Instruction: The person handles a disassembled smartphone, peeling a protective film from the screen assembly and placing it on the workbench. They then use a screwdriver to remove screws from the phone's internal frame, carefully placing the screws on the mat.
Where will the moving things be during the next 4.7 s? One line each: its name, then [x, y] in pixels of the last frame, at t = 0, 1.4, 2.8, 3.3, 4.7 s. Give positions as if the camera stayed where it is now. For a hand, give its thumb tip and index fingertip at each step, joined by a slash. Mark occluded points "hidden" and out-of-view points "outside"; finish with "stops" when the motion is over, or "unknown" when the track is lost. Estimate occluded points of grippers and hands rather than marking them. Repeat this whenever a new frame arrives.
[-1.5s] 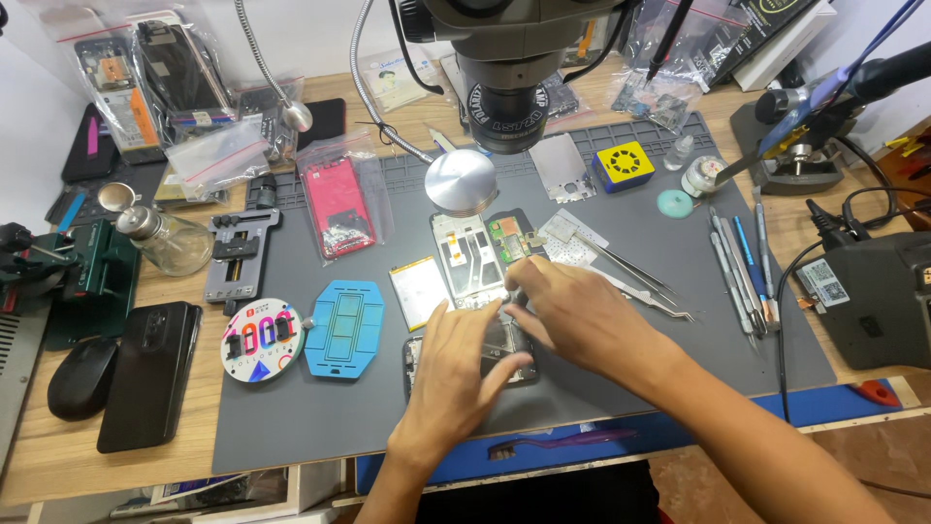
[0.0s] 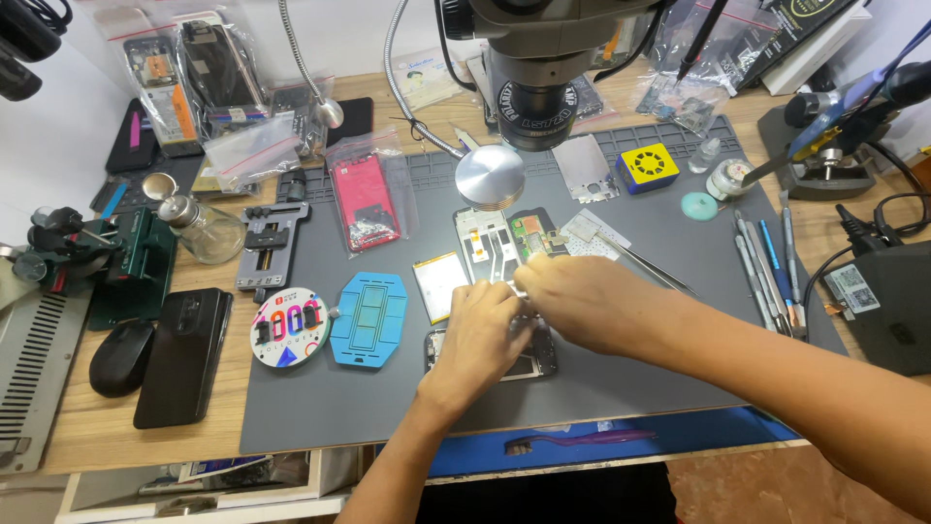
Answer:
gray precision screwdriver: [524, 293] [559, 291] hidden hidden [563, 315]
left hand: [529, 329]/[519, 319] [537, 326]/[533, 299] [532, 329]/[533, 319] [536, 329]/[534, 317] [505, 286]/[512, 279]
right hand: [552, 304]/[545, 295] [557, 278]/[565, 281] [556, 295]/[567, 293] [561, 300]/[557, 288] [555, 319]/[566, 315]

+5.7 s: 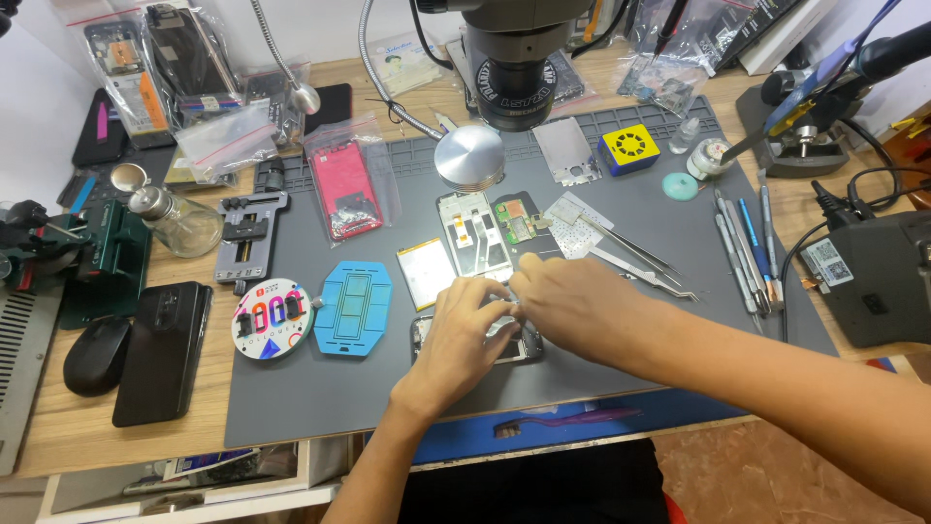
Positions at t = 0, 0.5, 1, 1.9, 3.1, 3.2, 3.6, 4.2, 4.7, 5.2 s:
gray precision screwdriver: hidden hidden hidden hidden [567, 302] [561, 303] hidden hidden hidden [547, 291]
left hand: [513, 327]/[511, 318] [513, 329]/[515, 319] [512, 329]/[512, 320] [517, 324]/[516, 318] [483, 258]/[477, 256] [477, 258]/[478, 252] [507, 309]/[516, 299] [513, 324]/[522, 315] [514, 319]/[519, 314] [524, 324]/[528, 305]
right hand: [542, 304]/[545, 299] [540, 306]/[539, 301] [533, 317]/[523, 302] [535, 313]/[546, 296] [564, 304]/[567, 295] [556, 312]/[563, 301] [550, 316]/[552, 302] [546, 311]/[547, 296] [545, 322]/[536, 301] [546, 297]/[562, 282]

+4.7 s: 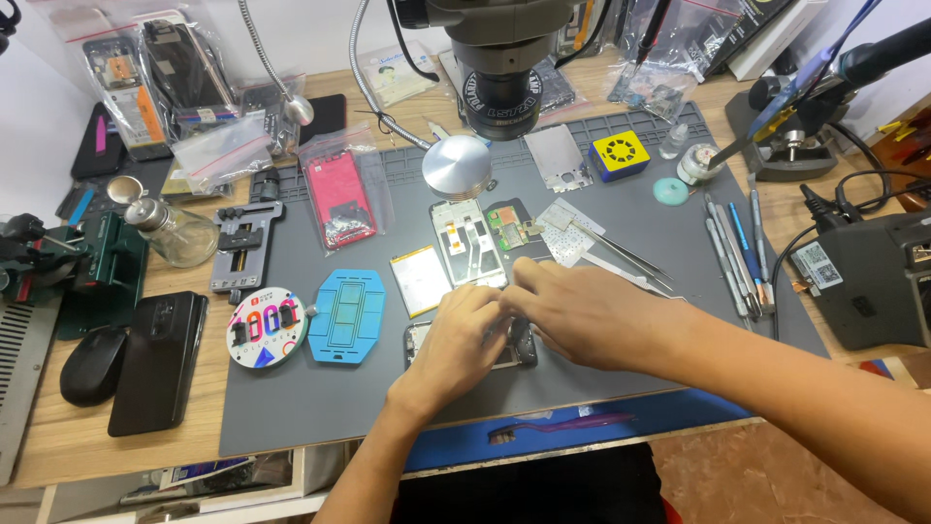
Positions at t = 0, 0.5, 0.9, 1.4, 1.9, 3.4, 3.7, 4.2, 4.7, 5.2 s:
gray precision screwdriver: hidden [537, 295] [544, 307] [543, 307] [557, 287] hidden hidden [515, 306] [512, 300] [556, 282]
left hand: [506, 323]/[511, 319] [516, 328]/[519, 310] [517, 335]/[521, 312] [518, 335]/[521, 314] [501, 293]/[501, 293] [513, 348]/[499, 298] [515, 353]/[510, 307] [516, 347]/[513, 318] [516, 346]/[515, 315] [508, 308]/[503, 307]
right hand: [537, 326]/[528, 305] [536, 301]/[552, 287] [548, 309]/[563, 300] [550, 305]/[563, 299] [550, 291]/[562, 285] [535, 309]/[532, 304] [535, 308]/[534, 299] [524, 311]/[544, 296] [533, 309]/[540, 296] [543, 289]/[546, 277]

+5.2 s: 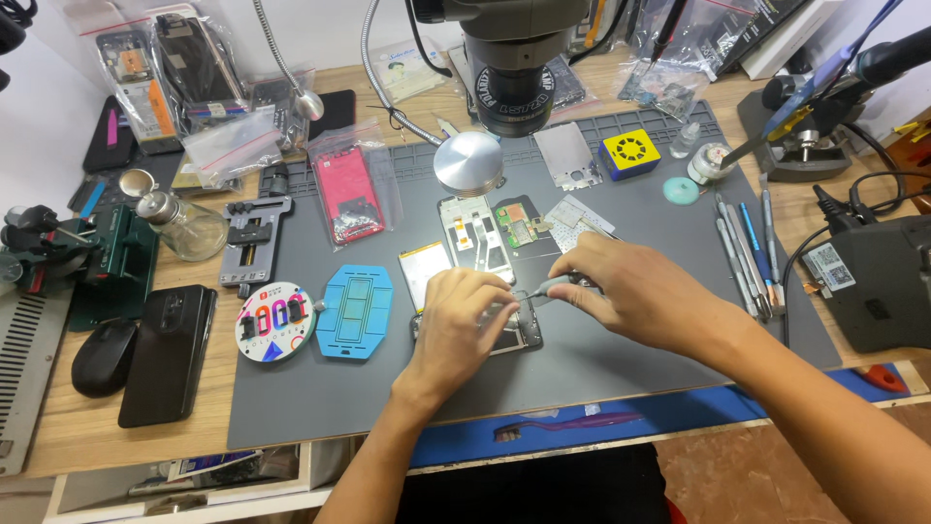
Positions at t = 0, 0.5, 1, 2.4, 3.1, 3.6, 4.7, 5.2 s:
gray precision screwdriver: [566, 281] [569, 303] hidden [537, 302] [578, 294] [590, 296] hidden hidden
left hand: [517, 306]/[512, 305] [507, 296]/[513, 278] [526, 345]/[525, 306] [531, 340]/[529, 306] [519, 310]/[523, 293] [533, 318]/[534, 296] [486, 329]/[497, 315] [487, 333]/[497, 319]
right hand: [553, 288]/[556, 275] [566, 311]/[568, 298] [547, 303]/[555, 314] [545, 309]/[559, 290] [573, 298]/[573, 287] [581, 301]/[580, 292] [538, 320]/[560, 322] [532, 330]/[551, 318]

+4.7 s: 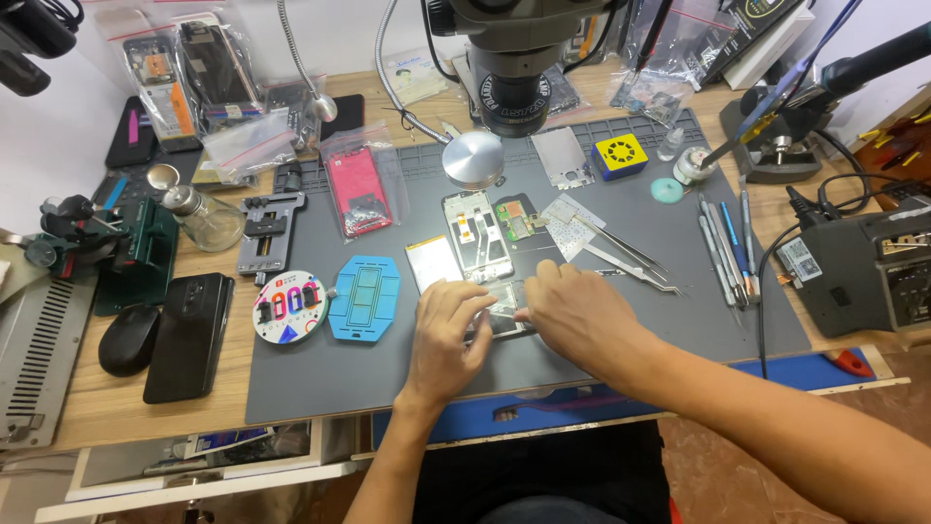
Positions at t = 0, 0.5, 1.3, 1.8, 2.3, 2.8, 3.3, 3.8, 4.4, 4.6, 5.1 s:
gray precision screwdriver: hidden hidden hidden hidden [567, 279] [563, 297] [539, 314] hidden hidden hidden [551, 292]
left hand: [487, 314]/[497, 300] [488, 317]/[496, 304] [527, 329]/[512, 315] [525, 326]/[518, 317] [490, 254]/[482, 254] [521, 323]/[523, 293] [525, 335]/[525, 290] [530, 333]/[523, 301] [531, 331]/[526, 298] [529, 332]/[524, 299] [529, 312]/[525, 304]
right hand: [534, 306]/[554, 308] [529, 315]/[546, 305] [539, 323]/[522, 298] [542, 321]/[543, 300] [558, 286]/[560, 274] [557, 306]/[562, 296] [538, 315]/[550, 298] [541, 306]/[545, 299] [541, 312]/[529, 296] [541, 315]/[526, 294] [547, 293]/[555, 281]

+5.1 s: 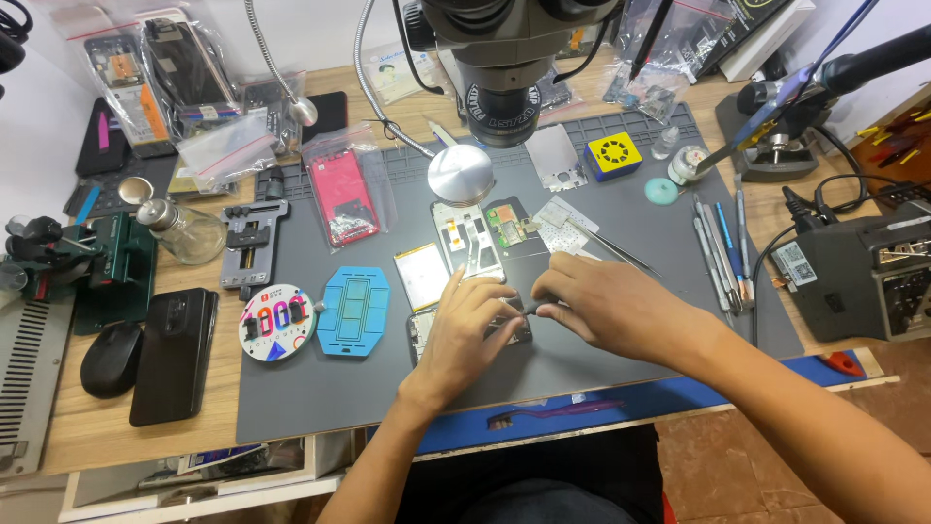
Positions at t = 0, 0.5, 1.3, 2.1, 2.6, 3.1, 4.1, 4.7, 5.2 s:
gray precision screwdriver: [543, 307] [559, 316] [544, 324] [527, 318] [525, 320] [527, 319] hidden [540, 328] [509, 301]
left hand: [521, 324]/[516, 316] [483, 269]/[475, 263] [505, 333]/[514, 311] [508, 338]/[520, 312] [504, 337]/[517, 310] [502, 336]/[515, 311] [517, 344]/[523, 314] [472, 272]/[473, 253] [512, 351]/[512, 324]
right hand: [538, 310]/[547, 295] [554, 323]/[558, 313] [547, 327]/[555, 315] [538, 320]/[563, 315] [543, 319]/[559, 320] [550, 314]/[555, 318] [534, 329]/[545, 316] [539, 329]/[544, 322] [525, 339]/[533, 335]

